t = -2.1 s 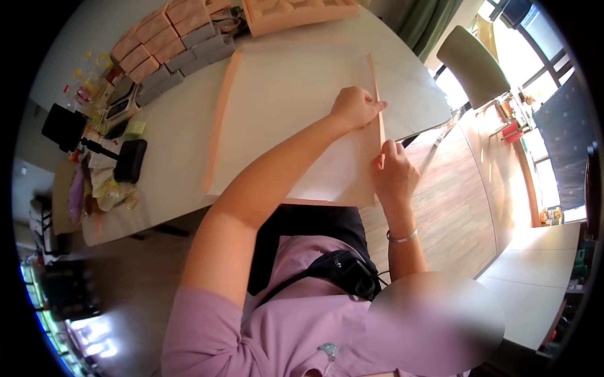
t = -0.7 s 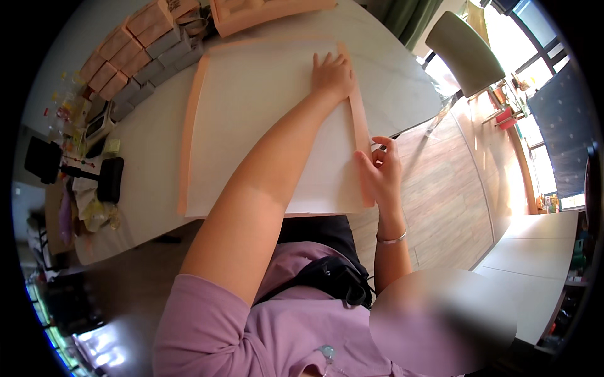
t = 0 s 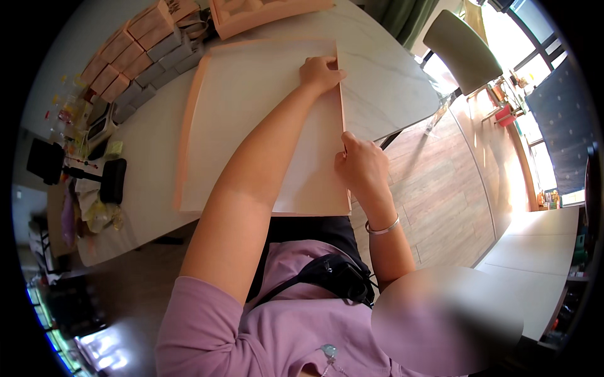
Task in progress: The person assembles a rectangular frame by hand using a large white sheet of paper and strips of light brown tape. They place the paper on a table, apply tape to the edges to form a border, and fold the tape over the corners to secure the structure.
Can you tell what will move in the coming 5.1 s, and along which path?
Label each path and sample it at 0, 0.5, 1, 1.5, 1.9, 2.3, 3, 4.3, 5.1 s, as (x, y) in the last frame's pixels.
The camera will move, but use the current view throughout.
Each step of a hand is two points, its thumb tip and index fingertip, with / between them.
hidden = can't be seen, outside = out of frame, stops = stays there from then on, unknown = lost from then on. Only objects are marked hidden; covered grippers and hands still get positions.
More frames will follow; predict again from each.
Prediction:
left hand: (344, 73)/(337, 63) (343, 76)/(341, 65) (350, 83)/(344, 66) (358, 84)/(349, 70) (363, 93)/(353, 71) (358, 87)/(349, 78) (355, 83)/(347, 87) (346, 182)/(335, 164) (337, 150)/(344, 152)
right hand: (345, 152)/(347, 147) (345, 153)/(344, 144) (348, 44)/(354, 53) (348, 48)/(349, 48) (347, 48)/(351, 51) (344, 48)/(342, 44) (342, 62)/(352, 71) (333, 141)/(339, 138) (341, 153)/(340, 139)

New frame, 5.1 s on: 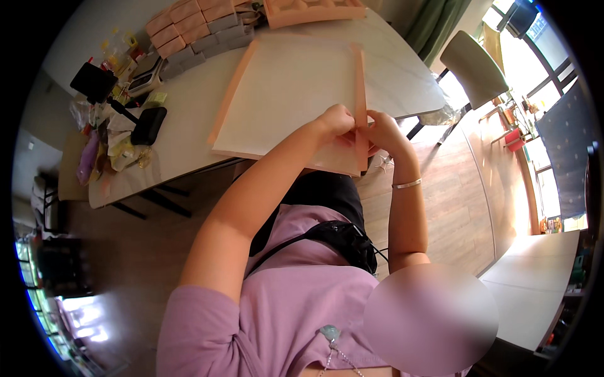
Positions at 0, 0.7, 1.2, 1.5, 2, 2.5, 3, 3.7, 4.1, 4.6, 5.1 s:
large white paper sheet with peach folded edges: (298, 94) (298, 97) (303, 90) (302, 93) (299, 95) (301, 95) (301, 92) (306, 90) stops
left hand: (356, 126)/(361, 130) (357, 130)/(354, 128) (358, 183)/(358, 148) (359, 173)/(357, 166) (368, 185)/(356, 179) (353, 160)/(353, 154) (359, 178)/(362, 156) (349, 158)/(346, 153) (357, 151)/(355, 145) (348, 162)/(354, 154) (347, 162)/(345, 162)
right hand: (359, 126)/(359, 118) (359, 136)/(361, 125) (359, 139)/(363, 139) (364, 140)/(366, 140) (364, 139)/(365, 140) (365, 140)/(367, 139) (363, 141)/(365, 140) (362, 140)/(365, 139) (359, 141)/(363, 140) stops

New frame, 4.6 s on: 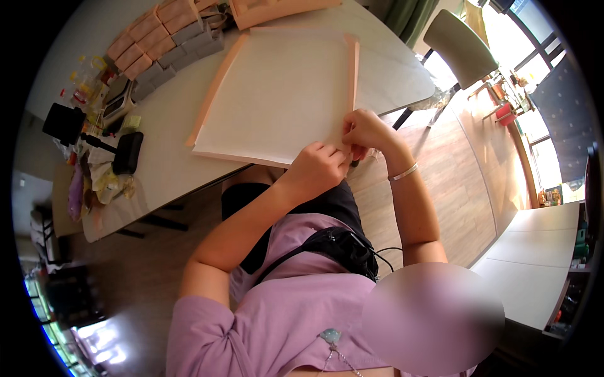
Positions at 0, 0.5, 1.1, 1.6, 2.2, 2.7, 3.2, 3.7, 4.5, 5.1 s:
large white paper sheet with peach folded edges: (287, 90) (284, 90) (289, 86) (300, 80) (297, 73) (298, 66) (281, 93) (285, 91) (289, 89) (299, 75)
left hand: (337, 166)/(343, 158) (336, 167)/(334, 168) (338, 170)/(345, 165) (321, 160)/(330, 152) (335, 141)/(330, 137) (353, 132)/(349, 120) (331, 158)/(333, 160) (318, 169)/(322, 165) (337, 153)/(339, 140) (313, 145)/(321, 118)
right hand: (348, 140)/(351, 139) (345, 138)/(348, 138) (344, 135)/(342, 141) (339, 145)/(342, 142) (342, 140)/(339, 134) (348, 140)/(348, 127) (363, 156)/(362, 148) (366, 161)/(362, 156) (361, 161)/(357, 134) (366, 149)/(365, 125)

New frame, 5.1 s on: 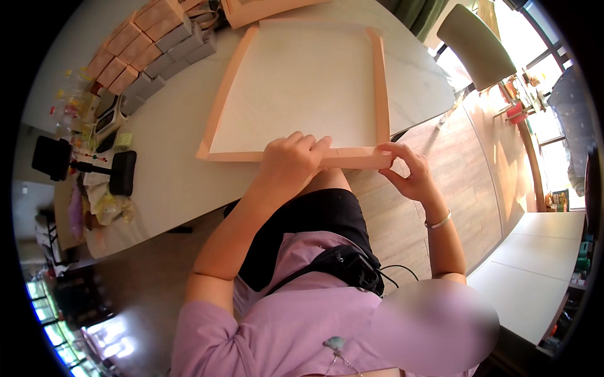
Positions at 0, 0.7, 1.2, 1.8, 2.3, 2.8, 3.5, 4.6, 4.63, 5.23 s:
large white paper sheet with peach folded edges: (304, 87) (292, 94) (279, 112) (295, 116) (302, 111) (298, 110) (303, 115) (305, 111) (305, 110) (298, 110)
left hand: (320, 168)/(330, 138) (333, 183)/(320, 159) (284, 205)/(279, 171) (232, 151)/(226, 139) (243, 159)/(232, 152) (242, 158)/(231, 153) (247, 160)/(240, 150) (251, 179)/(246, 151) (251, 179)/(247, 151) (257, 170)/(241, 137)
right hand: (378, 172)/(379, 148) (356, 177)/(361, 164) (378, 174)/(384, 173) (396, 183)/(402, 184) (405, 133)/(409, 127) (393, 124)/(401, 115) (242, 146)/(238, 146) (240, 128)/(243, 136) (239, 127)/(243, 136) (262, 207)/(256, 180)

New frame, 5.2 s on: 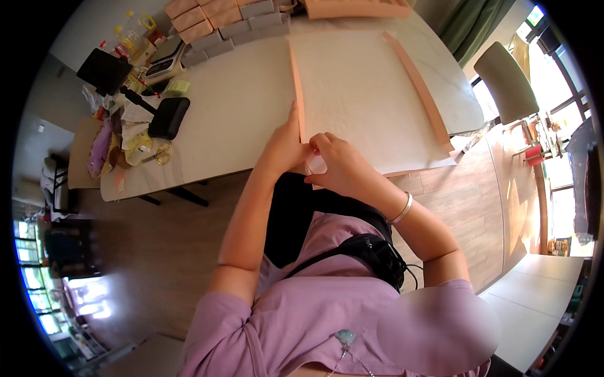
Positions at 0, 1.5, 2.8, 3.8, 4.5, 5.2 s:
large white paper sheet with peach folded edges: (363, 97) (352, 90) (350, 90) (342, 98) (350, 101) (358, 97)
left hand: (313, 142)/(304, 110) (305, 160)/(309, 156) (299, 167)/(298, 159) (286, 169)/(276, 161) (286, 194)/(290, 187) (287, 194)/(290, 187)
right hand: (314, 174)/(314, 148) (334, 179)/(334, 166) (346, 167)/(350, 156) (421, 148)/(416, 143) (433, 166)/(425, 148) (431, 161)/(423, 152)

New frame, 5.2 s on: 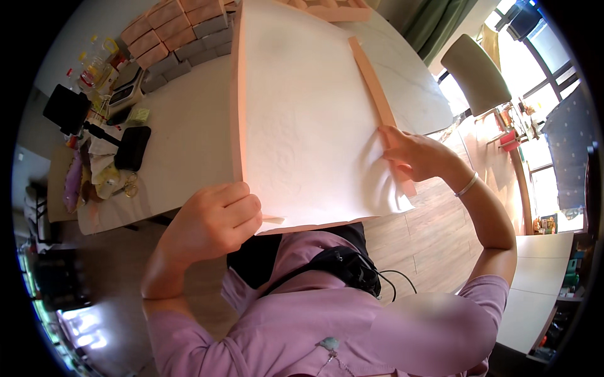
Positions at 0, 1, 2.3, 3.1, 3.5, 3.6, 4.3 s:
large white paper sheet with peach folded edges: (312, 113) (327, 107) (316, 109) (313, 111) (309, 114) (308, 111) (306, 105)
left hand: (245, 225)/(246, 218) (284, 227)/(263, 232) (272, 230)/(271, 233) (247, 180)/(244, 175) (234, 175)/(231, 169) (233, 174)/(230, 169) (228, 171)/(226, 166)
right hand: (399, 167)/(389, 159) (395, 163)/(389, 141) (400, 153)/(397, 145) (398, 175)/(395, 161) (392, 182)/(392, 179) (391, 178)/(395, 177) (385, 178)/(387, 169)

